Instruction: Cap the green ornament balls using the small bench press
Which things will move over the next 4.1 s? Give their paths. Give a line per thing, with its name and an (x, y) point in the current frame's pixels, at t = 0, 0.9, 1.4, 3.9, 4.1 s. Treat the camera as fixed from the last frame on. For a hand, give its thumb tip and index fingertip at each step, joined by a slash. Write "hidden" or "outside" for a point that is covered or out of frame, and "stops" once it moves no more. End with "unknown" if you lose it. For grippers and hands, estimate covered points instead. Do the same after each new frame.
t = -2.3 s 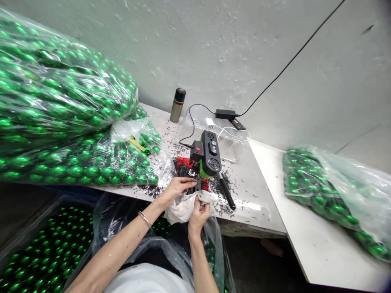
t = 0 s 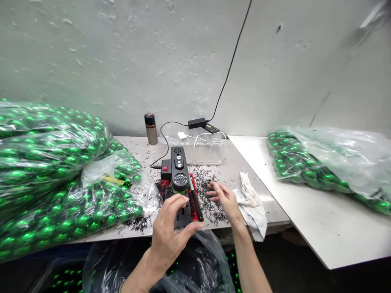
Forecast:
left hand: (200, 220)/(190, 204) (182, 220)/(195, 214) (179, 222)/(194, 215) unknown
right hand: (217, 184)/(215, 182) (189, 189)/(187, 178) (190, 188)/(188, 180) (198, 175)/(189, 185) (194, 170)/(187, 172)

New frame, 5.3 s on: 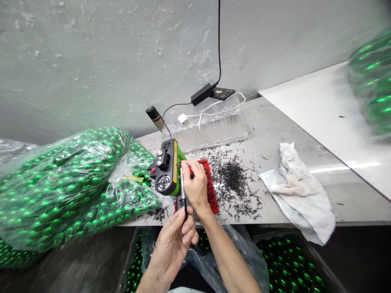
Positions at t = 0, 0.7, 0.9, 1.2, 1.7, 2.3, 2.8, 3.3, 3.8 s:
black lever handle of the bench press: (183, 198) (186, 193) stops
left hand: (187, 209)/(193, 211) (192, 207)/(198, 211) (191, 207)/(197, 213) (192, 205)/(197, 213) (191, 204)/(197, 214) (192, 204)/(197, 216) (189, 205)/(194, 215) (196, 200)/(196, 212) (190, 201)/(196, 214)

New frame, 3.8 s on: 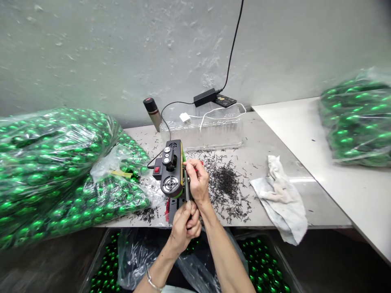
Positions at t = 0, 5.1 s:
black lever handle of the bench press: (187, 191) (187, 211)
left hand: (190, 202)/(192, 215) (33, 243)/(4, 257)

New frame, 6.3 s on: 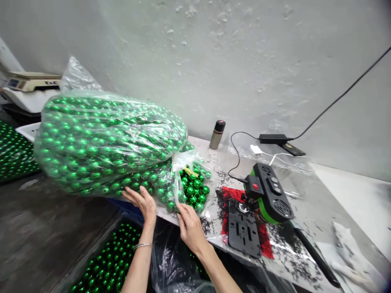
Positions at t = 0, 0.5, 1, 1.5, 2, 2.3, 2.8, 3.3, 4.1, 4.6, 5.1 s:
open clear plastic bag of green balls: (168, 186) (166, 184) (165, 182) (160, 182) stops
left hand: (141, 186)/(123, 187) (129, 178)/(113, 186) (133, 178)/(118, 186) (208, 197)/(197, 177) (251, 193)/(255, 185) (252, 191)/(253, 188) (208, 225)/(213, 220) (210, 236)/(217, 232) (230, 232)/(231, 220) (204, 208)/(205, 202) (217, 212)/(213, 201)
right hand: (181, 216)/(174, 203) (173, 226)/(168, 212) (174, 227)/(170, 213) (208, 259)/(202, 243) outside/(232, 281) outside/(251, 281) outside/(239, 284) (257, 249)/(258, 231) (256, 240)/(257, 226) (256, 253)/(256, 238) (257, 254)/(256, 238)

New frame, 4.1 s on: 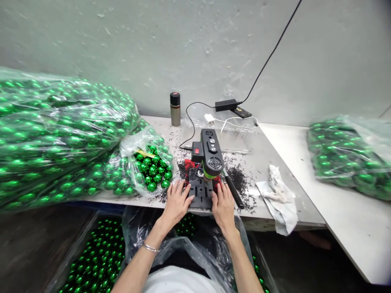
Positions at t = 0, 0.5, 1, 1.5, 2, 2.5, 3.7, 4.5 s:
black lever handle of the bench press: (234, 191) (234, 191) (234, 191) (234, 191) (234, 191) (234, 191) (234, 191) (228, 204)
green ornament ball: hidden hidden (170, 182) (183, 199) (255, 245) hidden hidden hidden
green ornament ball: hidden hidden hidden (169, 181) (169, 181) (173, 178) (202, 187) (203, 189)
left hand: (191, 197)/(192, 186) (166, 183)/(168, 178) (173, 184)/(173, 175) (188, 206)/(186, 191) (187, 212)/(191, 198) (174, 183)/(176, 173) (202, 189)/(200, 182) (205, 193)/(204, 184)
right hand: (213, 196)/(214, 185) (212, 205)/(212, 194) (213, 206)/(212, 194) (206, 212)/(205, 199) (244, 249)/(252, 232) (251, 244)/(253, 232) (210, 230)/(204, 222) (223, 197)/(217, 202)

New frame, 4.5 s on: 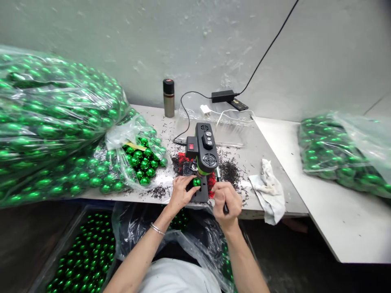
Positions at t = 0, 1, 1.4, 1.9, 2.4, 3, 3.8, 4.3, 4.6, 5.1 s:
black lever handle of the bench press: (222, 199) (224, 200) (230, 193) (229, 191) (227, 193) (227, 193) (227, 196) (221, 202) stops
green ornament ball: (197, 182) (197, 182) (183, 220) hidden hidden hidden hidden hidden hidden hidden
green ornament ball: hidden hidden hidden hidden (145, 165) (178, 181) (196, 184) stops
left hand: (199, 187)/(197, 177) (199, 186)/(198, 177) (186, 223)/(184, 203) (144, 169)/(150, 160) (152, 167)/(152, 160) (183, 181)/(182, 173) (198, 187)/(197, 178) stops
right hand: (217, 192)/(211, 197) (219, 192)/(213, 198) (223, 177)/(214, 180) (219, 181)/(220, 174) (219, 183)/(215, 178) (220, 183)/(214, 178) (219, 184)/(214, 178) (217, 191)/(210, 183) (213, 193)/(207, 186) (218, 190)/(209, 185)

